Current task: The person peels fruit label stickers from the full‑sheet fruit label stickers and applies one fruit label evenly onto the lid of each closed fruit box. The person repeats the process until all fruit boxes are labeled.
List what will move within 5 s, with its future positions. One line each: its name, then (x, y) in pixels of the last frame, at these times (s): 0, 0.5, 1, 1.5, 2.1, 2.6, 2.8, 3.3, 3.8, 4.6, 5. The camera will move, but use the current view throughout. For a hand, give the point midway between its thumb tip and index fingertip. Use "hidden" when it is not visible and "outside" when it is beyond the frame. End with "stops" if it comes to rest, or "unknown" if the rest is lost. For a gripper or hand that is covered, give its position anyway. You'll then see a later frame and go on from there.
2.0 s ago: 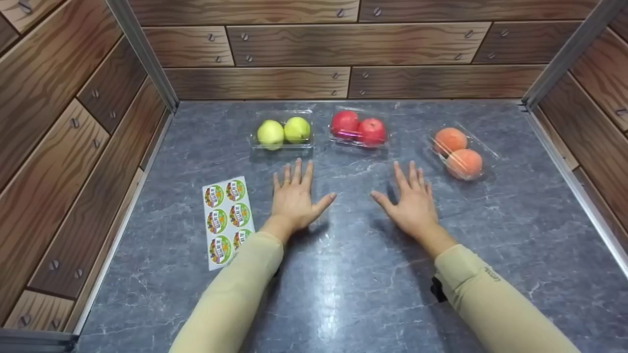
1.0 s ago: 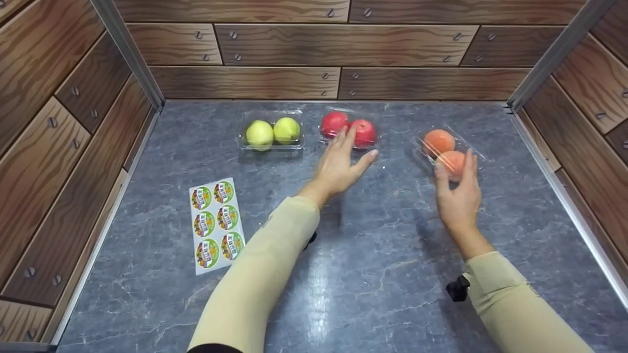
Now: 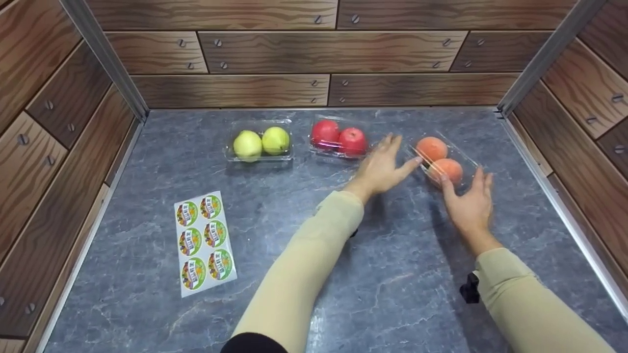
clear plastic box of two peaches: (440, 161) (440, 161) (440, 160) (439, 160) (433, 167) (425, 175) (422, 178) (413, 184) (404, 190) (376, 195) (372, 196)
left hand: (415, 153) (423, 156) (426, 157) (424, 157) (416, 169) (408, 179) (405, 186) (397, 194) (388, 204) (362, 217) (360, 204)
right hand: (468, 177) (467, 179) (464, 179) (464, 180) (459, 187) (452, 192) (450, 194) (443, 202) (435, 206) (408, 208) (404, 205)

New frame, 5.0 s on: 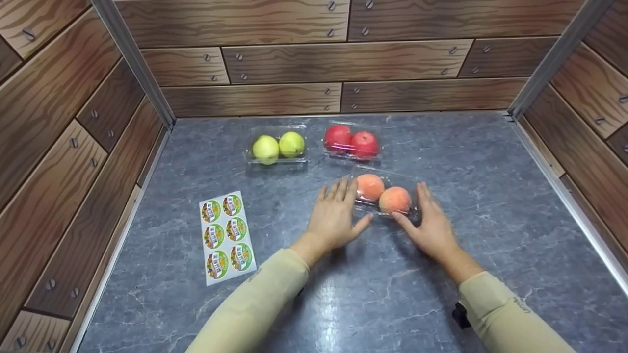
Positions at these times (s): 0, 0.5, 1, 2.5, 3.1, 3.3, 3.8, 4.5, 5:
clear plastic box of two peaches: (383, 194) (383, 193) (381, 195) (349, 201) stops
left hand: (371, 201) (370, 194) (367, 198) (335, 209) stops
right hand: (413, 203) (412, 202) (410, 203) (377, 205) (377, 205) unknown

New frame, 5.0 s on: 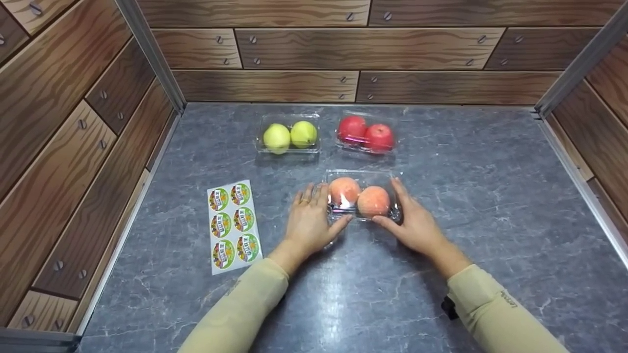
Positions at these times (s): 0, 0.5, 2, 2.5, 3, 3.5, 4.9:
white sheet of fruit label stickers: (234, 226) (234, 226) (232, 225) (236, 225) (243, 222) (248, 219) (256, 215)
round fruit label sticker: (239, 194) (239, 194) (239, 194) (239, 194) (251, 188) (258, 184) (272, 179)
left hand: (346, 204) (341, 199) (232, 197) (238, 199) (249, 196) (255, 190) (275, 186)
right hand: (390, 201) (392, 198) (263, 260) (268, 261) (274, 259) (277, 259) (281, 246)

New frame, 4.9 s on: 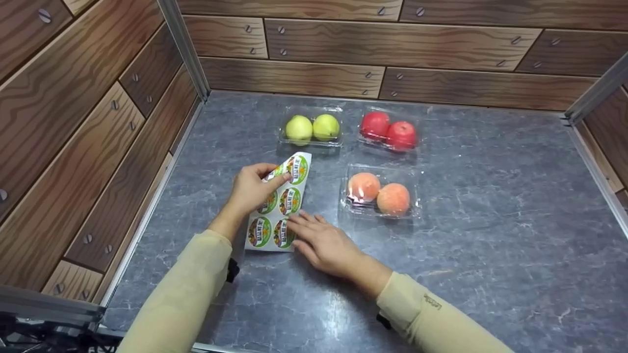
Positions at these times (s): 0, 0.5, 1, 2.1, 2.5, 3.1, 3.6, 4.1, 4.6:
white sheet of fruit label stickers: (278, 204) (282, 187) (299, 183) (315, 193) (319, 196) (320, 197) (323, 199) stops
round fruit label sticker: (296, 170) (303, 155) (321, 150) (328, 154) (334, 156) (334, 158) (334, 159) hidden hidden
left hand: (297, 177) (302, 164) (319, 159) (333, 165) (338, 168) (337, 170) (339, 171) (341, 172) (343, 175)
right hand: (300, 236) (328, 195) (335, 174) (341, 167) (344, 168) stops

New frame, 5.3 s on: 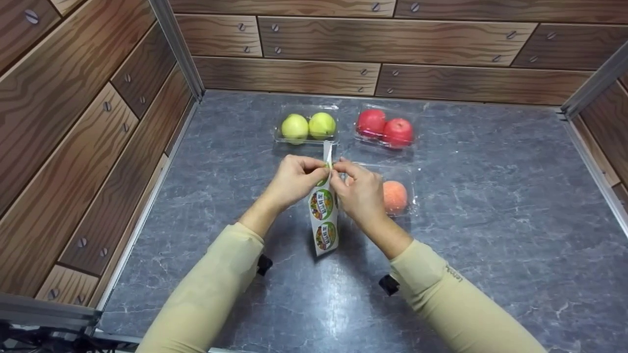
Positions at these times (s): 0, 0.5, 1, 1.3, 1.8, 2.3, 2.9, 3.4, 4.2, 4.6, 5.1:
white sheet of fruit label stickers: (324, 202) (326, 202) (327, 203) (328, 203) (334, 203) (333, 200) (320, 199) (316, 200) (293, 203) (273, 208) (263, 208)
round fruit label sticker: hidden hidden hidden hidden hidden hidden (340, 165) (338, 164) (341, 166) (348, 165) (354, 164)
left hand: (339, 175) (340, 176) (340, 176) (341, 175) (342, 173) (333, 167) (326, 162) (318, 162) (287, 166) (265, 172) (255, 172)
right hand: (341, 174) (341, 174) (342, 175) (343, 175) (349, 175) (349, 174) (351, 175) (355, 176) (362, 175) (371, 176) (377, 175)

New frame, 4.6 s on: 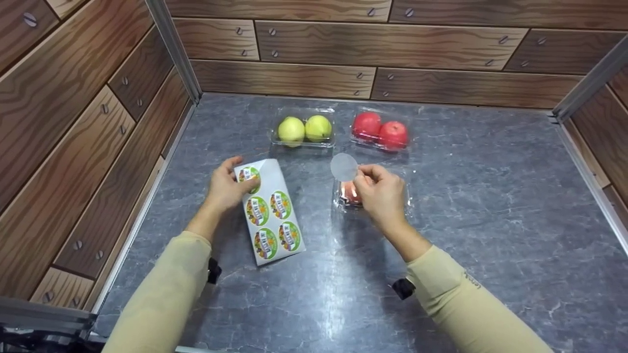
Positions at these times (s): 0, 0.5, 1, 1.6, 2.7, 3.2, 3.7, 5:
white sheet of fruit label stickers: (270, 210) (259, 209) (256, 207) (261, 202) stops
round fruit label sticker: (343, 167) (350, 166) (356, 165) (369, 159) (380, 156) (374, 157) (372, 158) (363, 153)
left hand: (262, 174) (252, 174) (249, 174) (254, 166) (355, 169) (369, 174) (373, 177) (361, 162)
right hand: (366, 178) (372, 177) (377, 176) (390, 171) (396, 170) (388, 171) (386, 173) (397, 168)

